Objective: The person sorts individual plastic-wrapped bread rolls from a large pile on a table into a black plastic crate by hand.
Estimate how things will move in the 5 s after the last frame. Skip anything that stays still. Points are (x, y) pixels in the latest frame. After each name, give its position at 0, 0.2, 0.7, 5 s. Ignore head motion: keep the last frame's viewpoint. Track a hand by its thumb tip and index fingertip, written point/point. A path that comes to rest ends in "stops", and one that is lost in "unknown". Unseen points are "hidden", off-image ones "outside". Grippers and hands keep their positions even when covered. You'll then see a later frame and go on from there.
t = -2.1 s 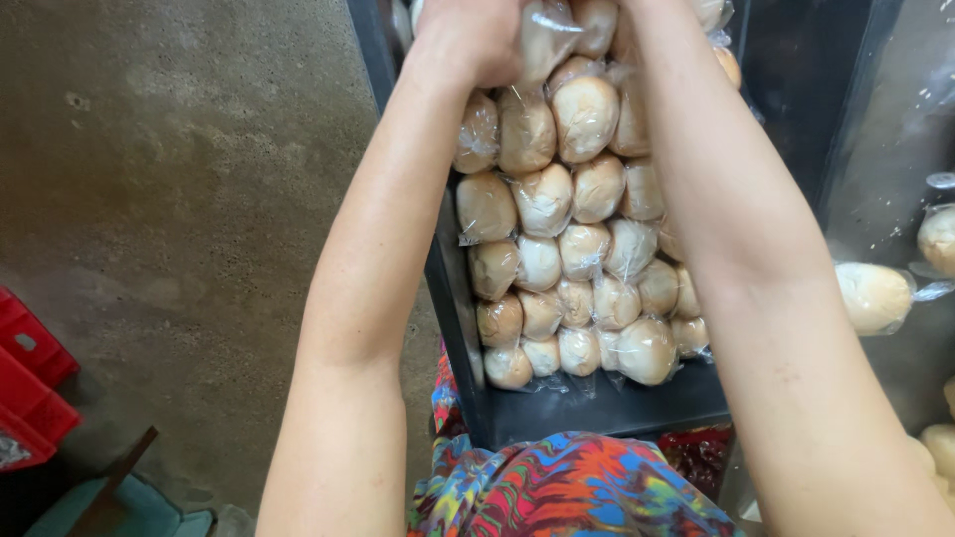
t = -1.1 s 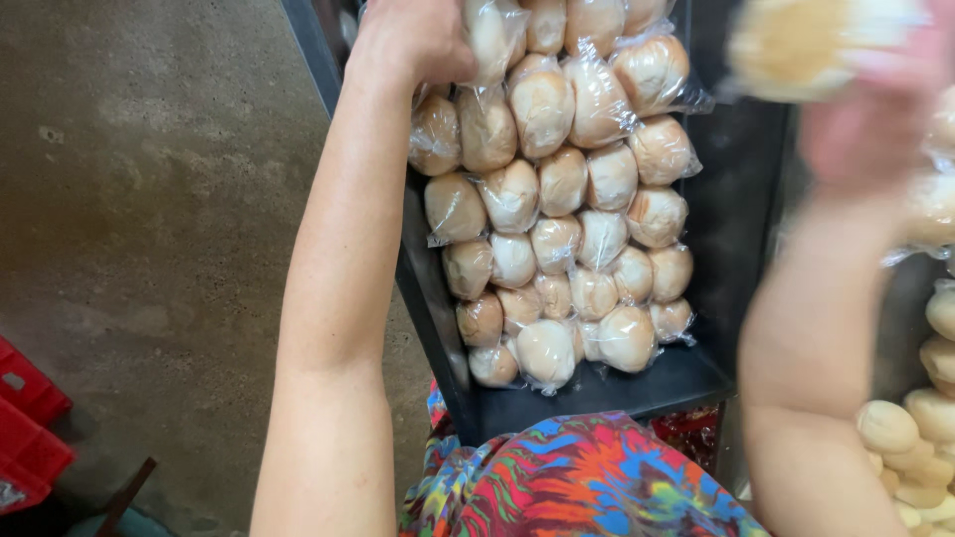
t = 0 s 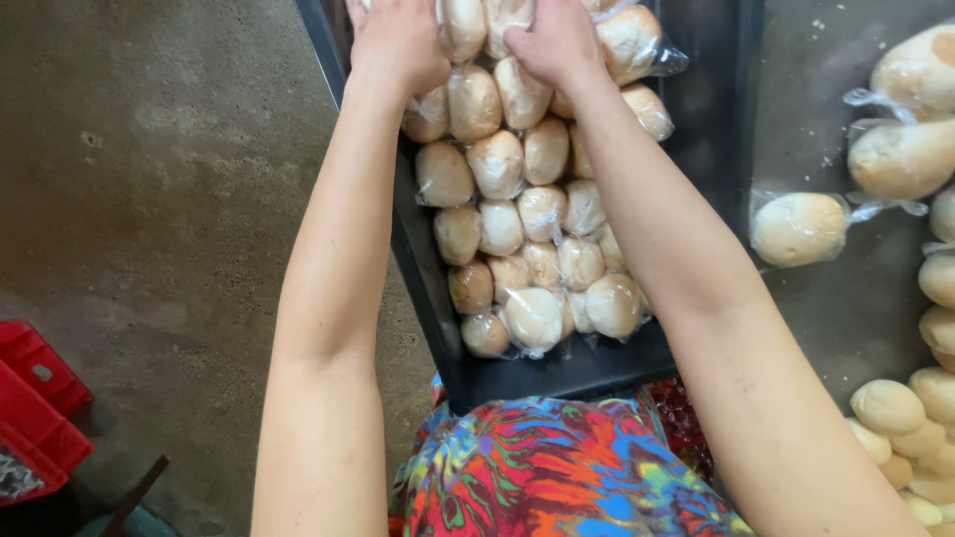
pale wrapped bread roll: (463, 27) hidden hidden outside
wrapped roll with golden base: (509, 22) hidden hidden outside
cream wrapped bread roll: (800, 228) (800, 228) (856, 261) hidden
left hand: (424, 71)/(434, 7) (477, 100)/(448, 38) (800, 309)/(832, 241) unknown
right hand: (515, 28)/(534, 6) (562, 92)/(581, 51) (800, 259)/(867, 232) (724, 35)/outside

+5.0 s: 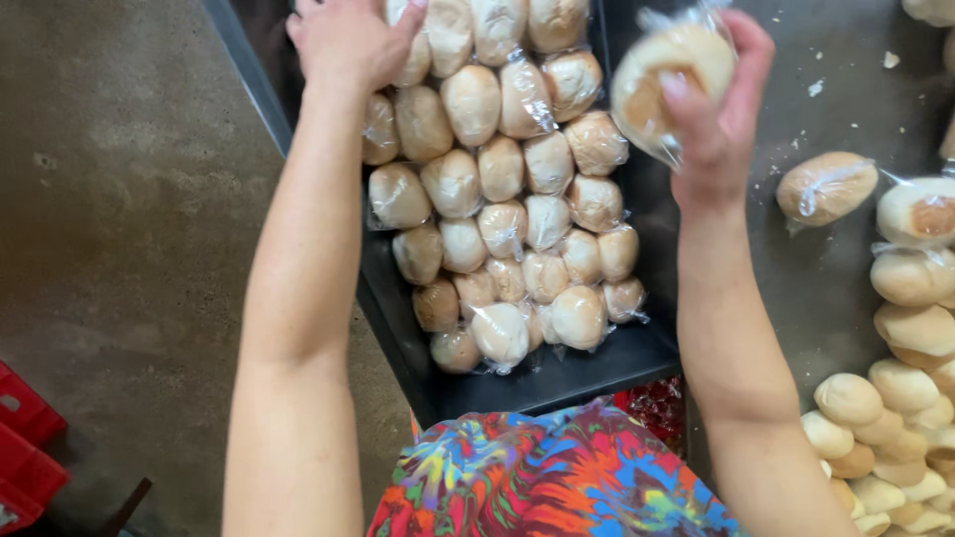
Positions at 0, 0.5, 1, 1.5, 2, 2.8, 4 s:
small white wrapped roll: (500, 333) (500, 333) (500, 333) (500, 333) (505, 316) (389, 286) hidden
small round wrapped roll: (577, 316) (577, 316) (577, 316) (577, 316) (577, 316) (500, 266) hidden
tan oval wrapped roll: (825, 188) (825, 188) (825, 188) (825, 188) (825, 188) hidden (714, 123)
round golden wrapped roll: (918, 212) (918, 212) (918, 212) (918, 212) (918, 212) hidden (738, 152)

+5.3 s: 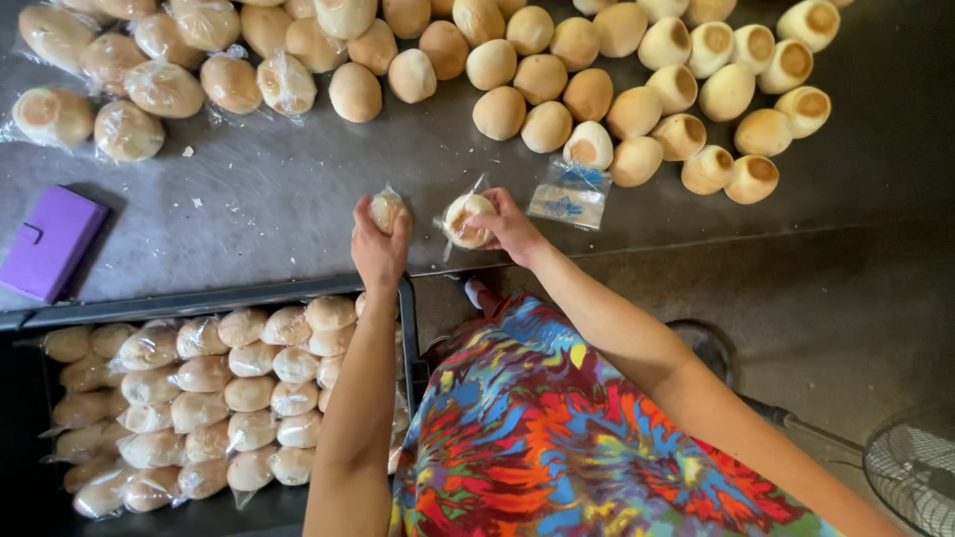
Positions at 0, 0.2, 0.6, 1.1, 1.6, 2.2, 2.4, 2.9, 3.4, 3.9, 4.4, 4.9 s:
tan oval wrapped roll: (386, 212) (403, 219) (430, 226) (450, 213) (367, 135) (327, 127) (300, 137) (184, 259) (85, 364) (85, 356) (59, 340) (59, 340)
round golden wrapped roll: (470, 221) (487, 214) (474, 220) (487, 222) (400, 141) (363, 126) (326, 125) (202, 238) (97, 333) (96, 323) (62, 312) (62, 312)
wrapped roll with toasted base: (285, 84) (285, 84) (285, 84) (285, 84) (285, 84) (317, 48) (331, 59) (126, 259) (94, 305) (97, 294) (50, 275) (50, 275)
left hand: (401, 214)/(366, 198) (416, 221)/(390, 197) (462, 260)/(446, 221) (490, 251)/(453, 220) (427, 174)/(379, 149) (404, 156)/(364, 128) (370, 130)/(329, 122) unknown
right hand: (470, 221)/(475, 201) (479, 220)/(493, 193) (467, 240)/(485, 218) (481, 248)/(471, 225) (411, 168)/(407, 159) (354, 68)/(334, 22) (363, 64)/(355, 16) (237, 209)/(210, 167) (139, 293)/(134, 269) (153, 291)/(129, 261) unknown

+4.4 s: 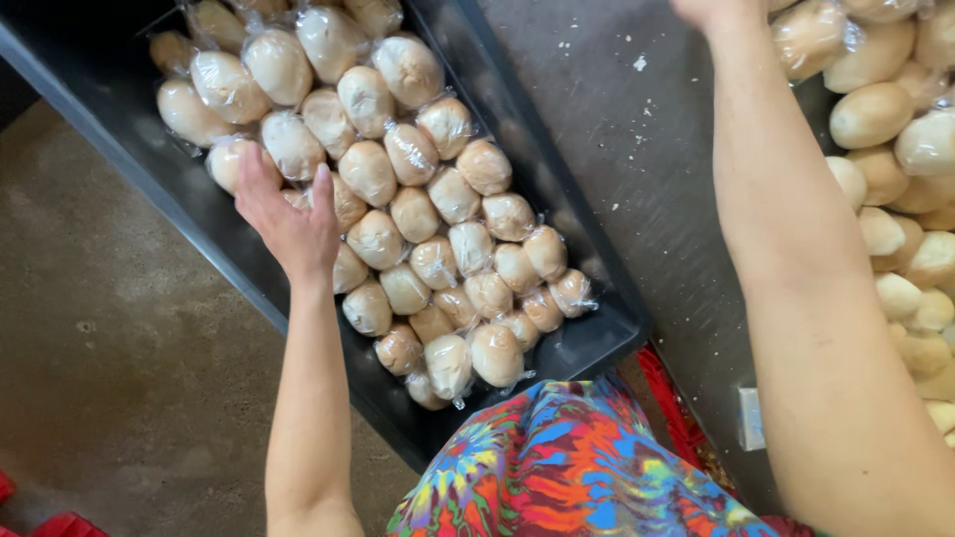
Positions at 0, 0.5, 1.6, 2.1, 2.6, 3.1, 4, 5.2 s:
pale oval wrapped roll: hidden (653, 179) (653, 179) (632, 187) (622, 282) outside (426, 415) outside
golden wrapped bread roll: hidden (782, 36) hidden (174, 30) stops
left hand: (327, 173)/(255, 144) (406, 209)/(356, 177) (358, 67)/(330, 19) (384, 49)/outside (416, 243)/(365, 195) outside/(605, 533) (405, 379)/(417, 322) outside

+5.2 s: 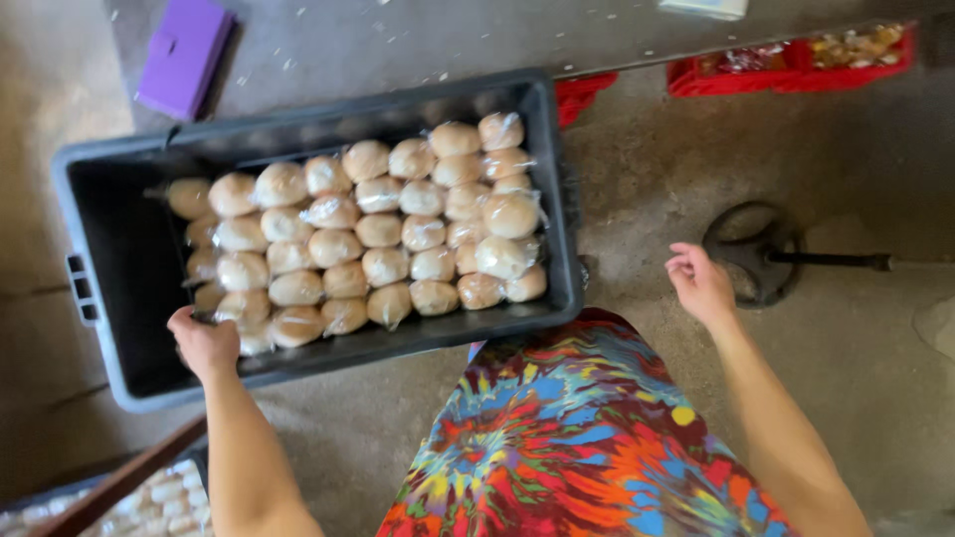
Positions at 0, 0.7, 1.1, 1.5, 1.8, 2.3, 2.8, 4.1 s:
pale oval wrapped roll: (209, 303) (313, 180) stops
left hand: (222, 318)/(192, 304) (556, 187)/(524, 145) (618, 218)/(612, 203) (684, 181)/(678, 162) (693, 155)/(682, 137) (735, 89)/(724, 70) (683, 33)/(670, 14) (677, 12)/(618, 13)
right hand: (674, 268)/(677, 249) (843, 314)/(831, 319) (749, 245)/(747, 243) (749, 183)/(753, 174) (808, 94)/(819, 93) (751, 62)/(740, 60) outside outside

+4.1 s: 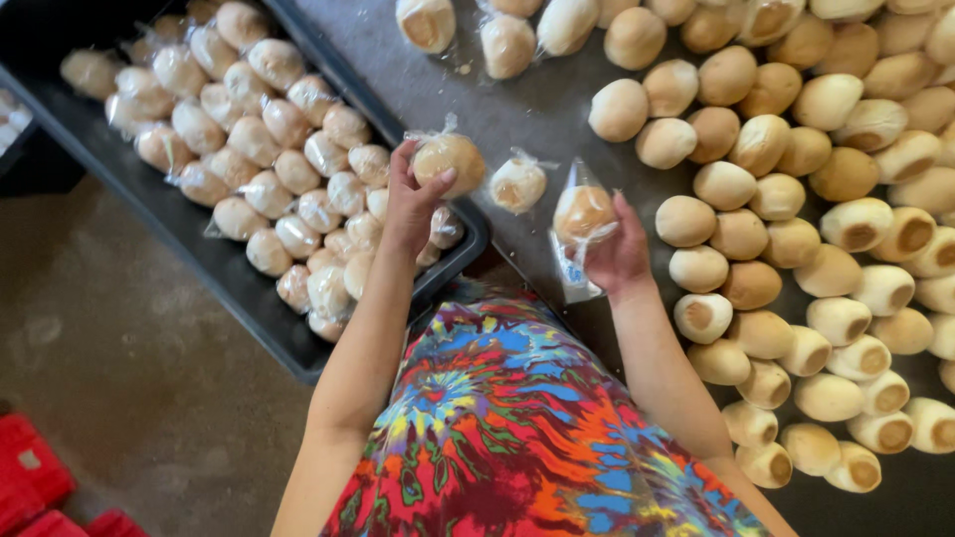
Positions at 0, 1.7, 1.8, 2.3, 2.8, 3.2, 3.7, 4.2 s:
tan wrapped bread roll: (448, 164) outside outside outside hidden hidden hidden hidden
browned wrapped bread roll: (583, 216) outside outside outside hidden hidden hidden hidden
white wrapped roll with brown spot: (518, 183) (518, 183) (518, 183) (518, 183) (518, 183) (518, 183) (499, 72) (489, 87)
left hand: (448, 176)/(419, 138) outside outside outside (207, 94)/(153, 67) (363, 136)/(345, 112) (486, 131)/(465, 75) (501, 112)/(492, 75)
right hand: (628, 188)/(581, 187) outside outside outside (264, 117)/(263, 104) (469, 104)/(477, 77) (499, 100)/(529, 63) (437, 11)/(446, 1)

